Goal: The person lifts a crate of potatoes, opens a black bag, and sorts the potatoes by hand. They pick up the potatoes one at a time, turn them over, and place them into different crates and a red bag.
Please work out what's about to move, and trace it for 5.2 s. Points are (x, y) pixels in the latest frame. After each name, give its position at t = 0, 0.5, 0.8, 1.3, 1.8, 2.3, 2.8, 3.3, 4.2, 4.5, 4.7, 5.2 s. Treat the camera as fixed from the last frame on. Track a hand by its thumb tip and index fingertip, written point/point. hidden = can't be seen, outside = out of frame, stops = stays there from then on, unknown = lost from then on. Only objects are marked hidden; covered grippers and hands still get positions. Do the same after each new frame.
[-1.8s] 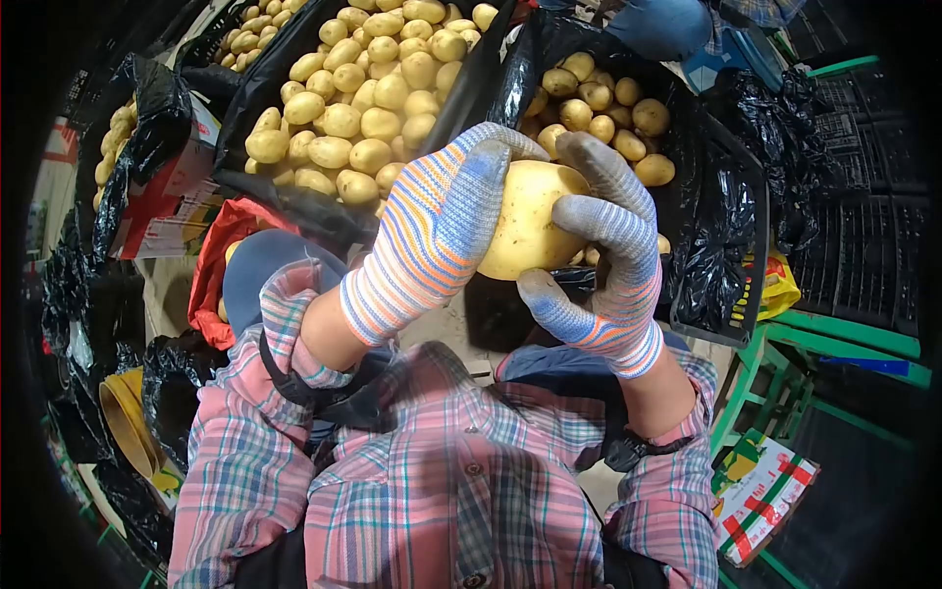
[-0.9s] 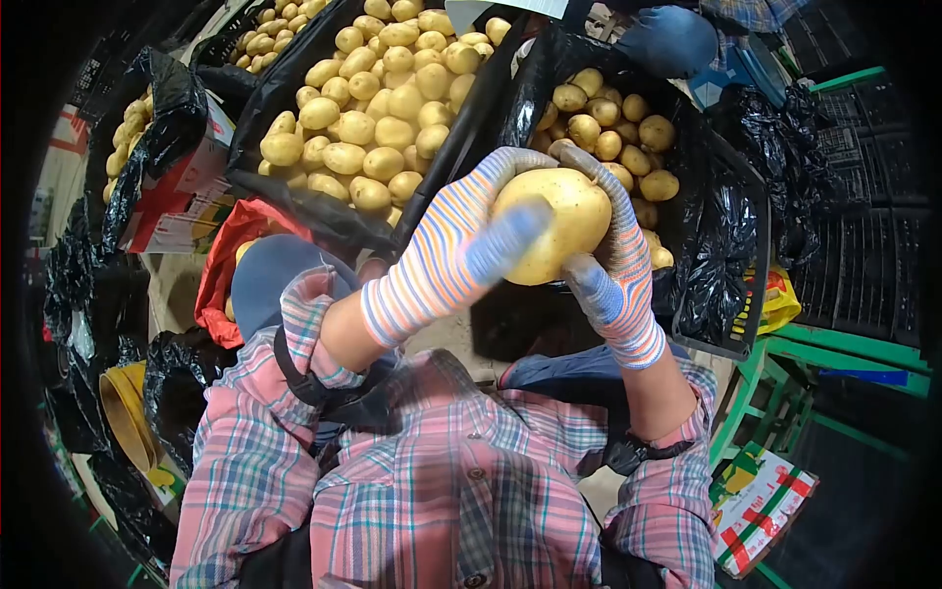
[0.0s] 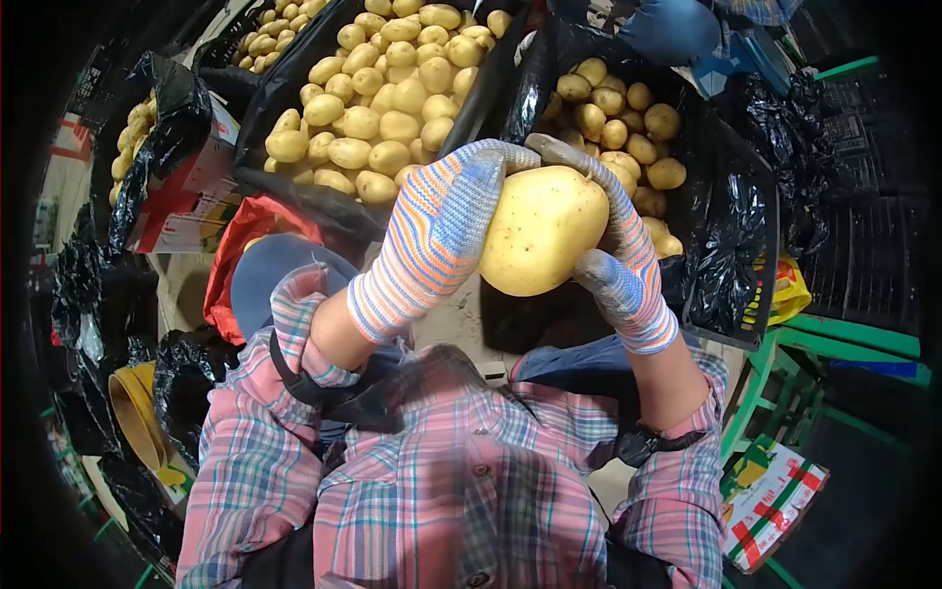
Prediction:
large yellow potato: (543, 230) (540, 211) (536, 209) (338, 156) hidden hidden hidden hidden hidden hidden hidden hidden
large scuffed yellow potato: hidden hidden hidden hidden (556, 213) (562, 217) (728, 231) (669, 198) (619, 161) (593, 170) (597, 164) (503, 127)
left hand: (506, 163)/(525, 169) (506, 173)/(532, 148) (505, 165)/(528, 149) (285, 113)/(339, 113) (315, 32)/(348, 40) (543, 230)/(549, 199) (667, 295)/(664, 141) (636, 273)/(631, 134) (576, 144)/(556, 93) (546, 135)/(548, 118) (544, 131)/(538, 104) (425, 63)/(498, 74)
right hand: (585, 267)/(551, 143) (558, 232)/(569, 125) (569, 188)/(553, 141) (551, 166)/(529, 135) (703, 142)/(667, 117) (727, 174)/(703, 154) (709, 230)/(693, 175) (674, 171)/(663, 157) (601, 191)/(640, 152) (628, 163)/(615, 151) (614, 186)/(619, 139) (628, 174)/(622, 161)

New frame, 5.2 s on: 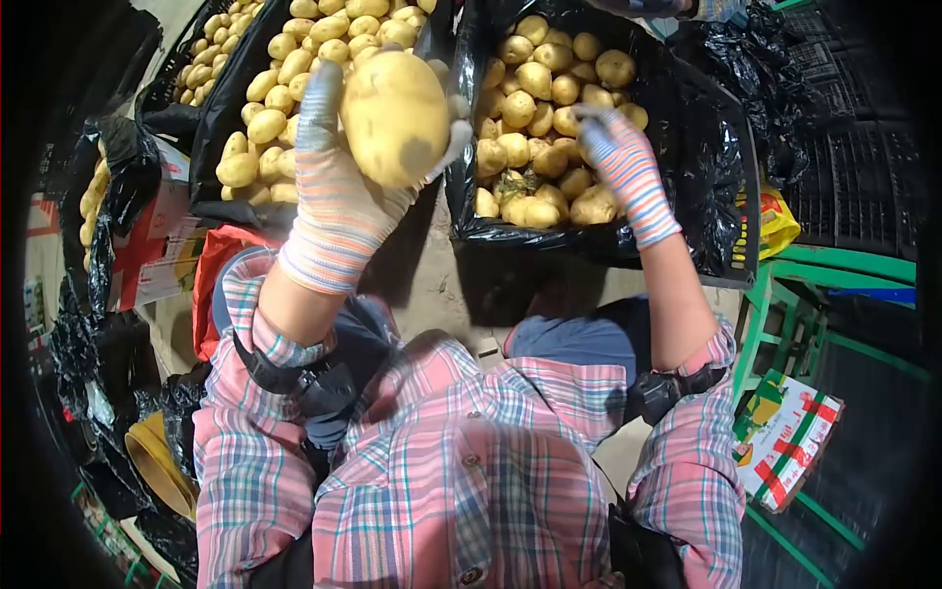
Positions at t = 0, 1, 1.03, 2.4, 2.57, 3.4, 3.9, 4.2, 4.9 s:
large scuffed yellow potato: (395, 118) (432, 234) (433, 237) (368, 305) (327, 313) hidden hidden hidden hidden
large potato with a dark spot: hidden (510, 129) (514, 135) (440, 150) (386, 145) hidden hidden hidden hidden
oval yellow potato: hidden hidden hidden hidden hidden hidden hidden (489, 156) (497, 138)
left hand: (322, 66)/(404, 56) (434, 135)/(494, 160) (435, 136)/(498, 164) (382, 214)/(447, 136) (301, 171)/(413, 172) (77, 202)/(81, 178) (317, 79)/(354, 57) (356, 62)/(384, 52) (429, 111)/(497, 112)
right hand: (579, 129)/(571, 117) (634, 93)/(528, 85) (621, 105)/(531, 88) (465, 244)/(493, 75) (467, 217)/(477, 74) (539, 154)/(522, 117) (588, 138)/(579, 132) (486, 179)/(483, 137) (547, 133)/(531, 78)

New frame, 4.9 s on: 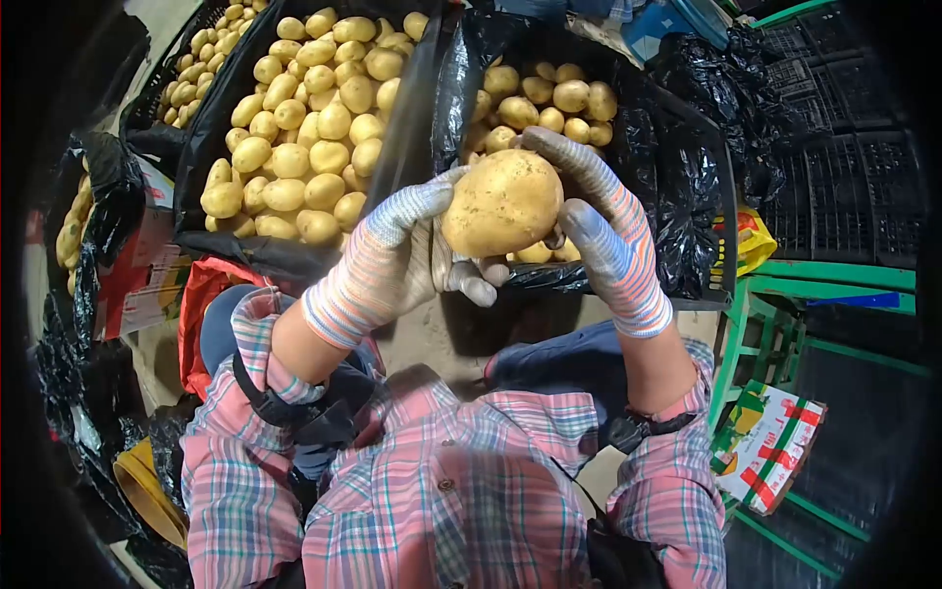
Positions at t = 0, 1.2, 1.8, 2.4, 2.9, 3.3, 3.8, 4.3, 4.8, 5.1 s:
oval yellow potato: (502, 203) (473, 236) (411, 211) (446, 313) (394, 241) (385, 238) (434, 278) (437, 312) (436, 320) (301, 305)
round yellow potato: hidden hidden hidden (506, 228) (400, 140) (397, 143) (459, 204) (488, 266) (513, 272) (326, 214)
yellow potato with an orange blemish: hidden hidden (495, 185) (495, 185) (495, 185) (490, 168) (538, 222) (497, 213) (470, 224) (255, 187)
left hand: (437, 176)/(498, 170) (439, 169)/(492, 204) (358, 138)/(443, 144) (445, 207)/(505, 240) (343, 122)/(436, 130) (354, 135)/(415, 136) (434, 182)/(468, 168) (421, 179)/(482, 201) (416, 204)/(484, 219) (178, 205)/(302, 168)
right hand: (554, 206)/(535, 139) (525, 176)/(517, 147) (518, 211)/(549, 183) (521, 276)/(509, 165) (524, 178)/(510, 160) (494, 196)/(494, 161) (575, 276)/(507, 214) (539, 221)/(517, 159) (499, 214)/(512, 194) (551, 140)/(516, 143)

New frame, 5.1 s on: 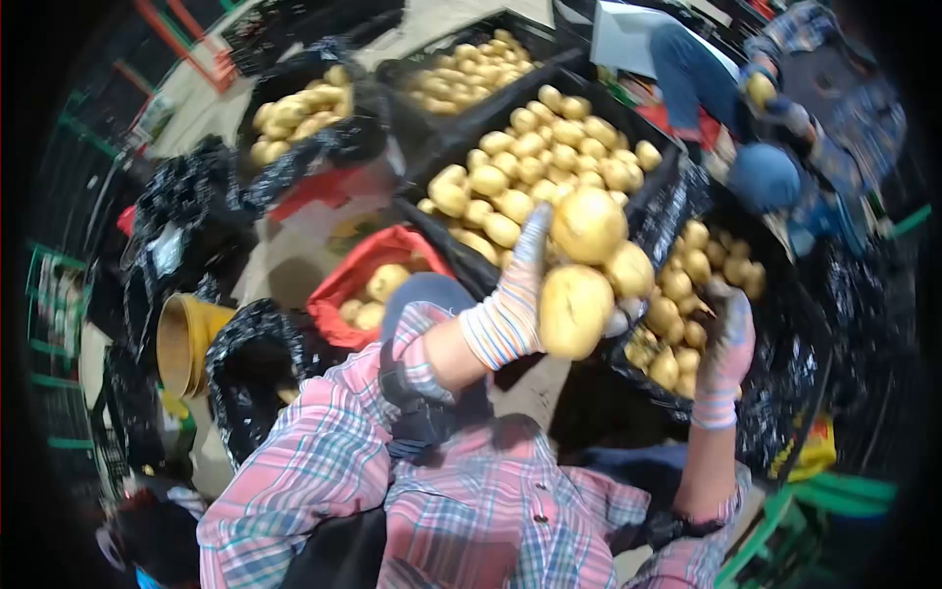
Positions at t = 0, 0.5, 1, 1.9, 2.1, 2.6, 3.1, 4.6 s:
large round yellow potato: (707, 316) (707, 316) (707, 316) (712, 288) (712, 311) (725, 331) (707, 347) (689, 329)
left hand: (531, 194)/(621, 236) (255, 69)/(293, 77) (632, 198)/(655, 216) (678, 296)/(671, 240) (697, 349)/(706, 277) (694, 370)/(715, 294) (675, 378)/(715, 321) (677, 273)/(690, 304)
right hand: (734, 295)/(713, 289) (731, 293)/(715, 290) (692, 363)/(697, 353) (732, 292)/(704, 277) (731, 315)/(711, 289) (727, 314)/(732, 293) (708, 295)/(720, 276) (710, 283)/(689, 270)

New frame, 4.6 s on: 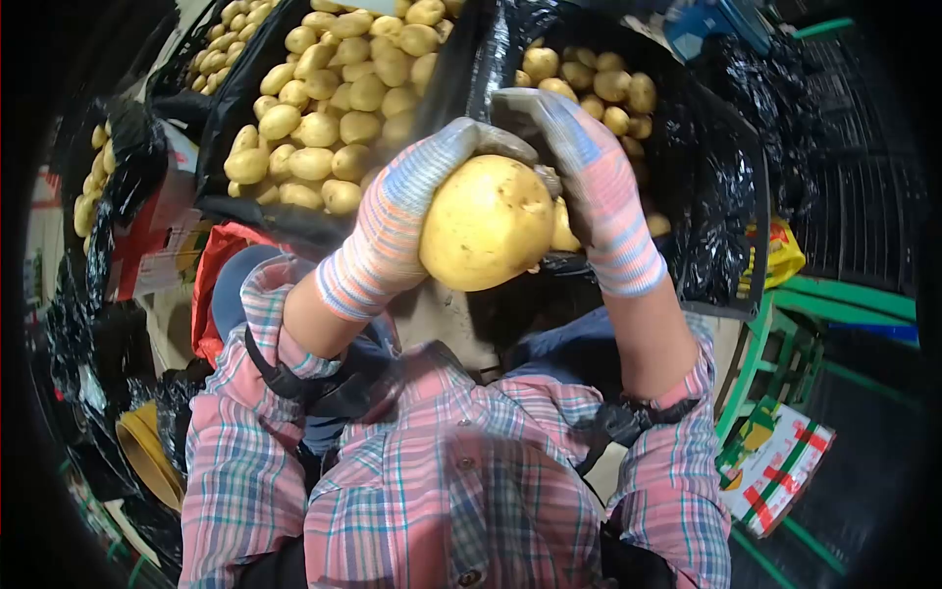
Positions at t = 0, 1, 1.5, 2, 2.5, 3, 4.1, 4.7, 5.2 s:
large round yellow potato: (487, 222) (462, 197) (460, 207) (436, 169) (467, 169) (505, 185) (514, 156) (505, 230) (498, 233)
left hand: (459, 121)/(519, 157) (436, 139)/(471, 133) (432, 130)/(493, 127) (397, 121)/(422, 84) (485, 259)/(459, 93) (500, 254)/(504, 143) (404, 239)/(480, 163) (477, 207)/(498, 166) (449, 170)/(475, 162)
right hand: (545, 111)/(504, 106) (491, 165)/(471, 119) (548, 126)/(488, 113) (433, 238)/(489, 105) (470, 240)/(522, 73) (522, 154)/(526, 125) (374, 265)/(352, 171) (508, 66)/(486, 78) (496, 66)/(476, 64)

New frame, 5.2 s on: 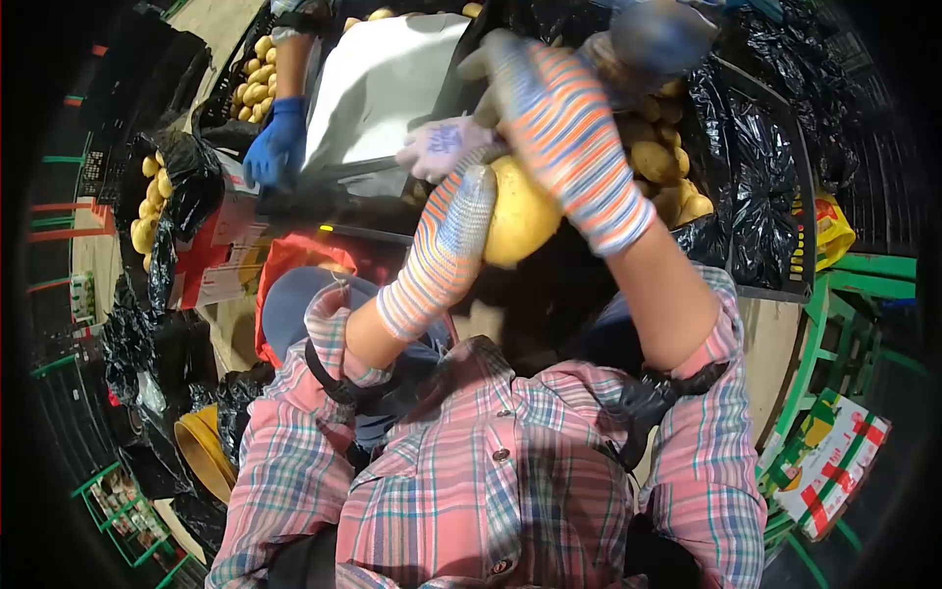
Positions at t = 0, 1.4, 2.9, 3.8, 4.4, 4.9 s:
large round yellow potato: (517, 211) (529, 239) (376, 300) (270, 255) (270, 215) (295, 267)
left hand: (467, 160)/(498, 154) (479, 184)/(542, 186) (245, 328)/(293, 361) (174, 280)/(209, 242) (162, 243)/(204, 192) (269, 219)/(269, 207)
right hand: (484, 66)/(475, 67) (725, 277)/(583, 201) (230, 380)/(258, 291) (168, 273)/(177, 243) (201, 212)/(244, 176) (586, 134)/(597, 129)

